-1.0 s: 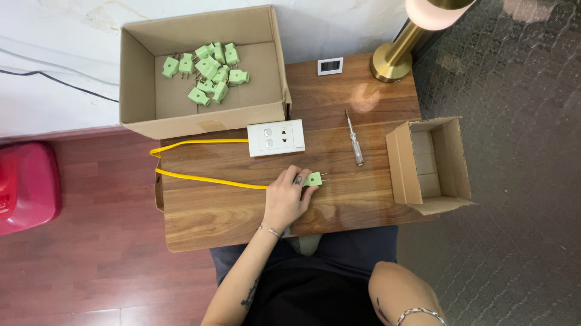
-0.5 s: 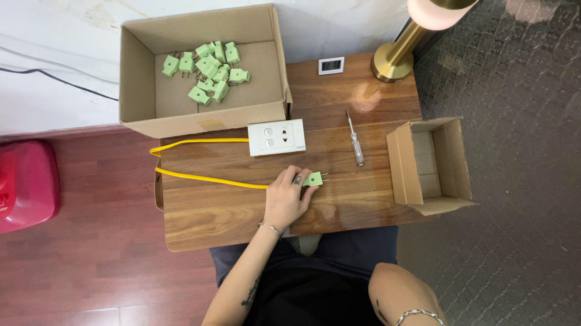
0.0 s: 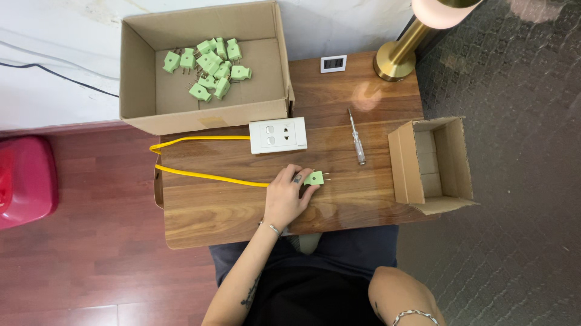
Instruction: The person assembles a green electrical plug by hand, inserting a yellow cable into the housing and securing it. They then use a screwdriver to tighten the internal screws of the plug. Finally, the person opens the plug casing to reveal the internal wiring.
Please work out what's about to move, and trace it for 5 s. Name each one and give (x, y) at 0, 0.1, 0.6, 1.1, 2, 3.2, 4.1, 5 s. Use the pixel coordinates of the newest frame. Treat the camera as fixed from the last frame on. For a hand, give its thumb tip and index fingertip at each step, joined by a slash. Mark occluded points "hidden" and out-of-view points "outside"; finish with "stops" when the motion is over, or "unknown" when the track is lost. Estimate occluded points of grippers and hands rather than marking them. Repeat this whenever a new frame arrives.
green plug cover: (315, 177) (315, 178) (314, 180) (314, 181) (314, 181) (322, 162) (322, 162) (325, 158)
left hand: (313, 185)/(308, 172) (313, 185)/(309, 172) (313, 186)/(308, 173) (307, 189)/(309, 170) (295, 185)/(297, 181) stops

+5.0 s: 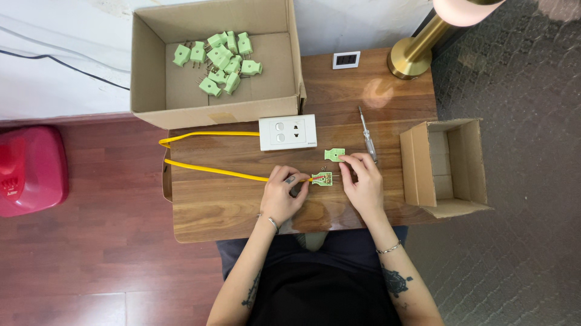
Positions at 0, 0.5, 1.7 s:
metal plug pin: hidden (334, 176) (340, 165)
right hand: (339, 163)/(337, 158) (336, 174)/(335, 173) (346, 167)/(345, 168)

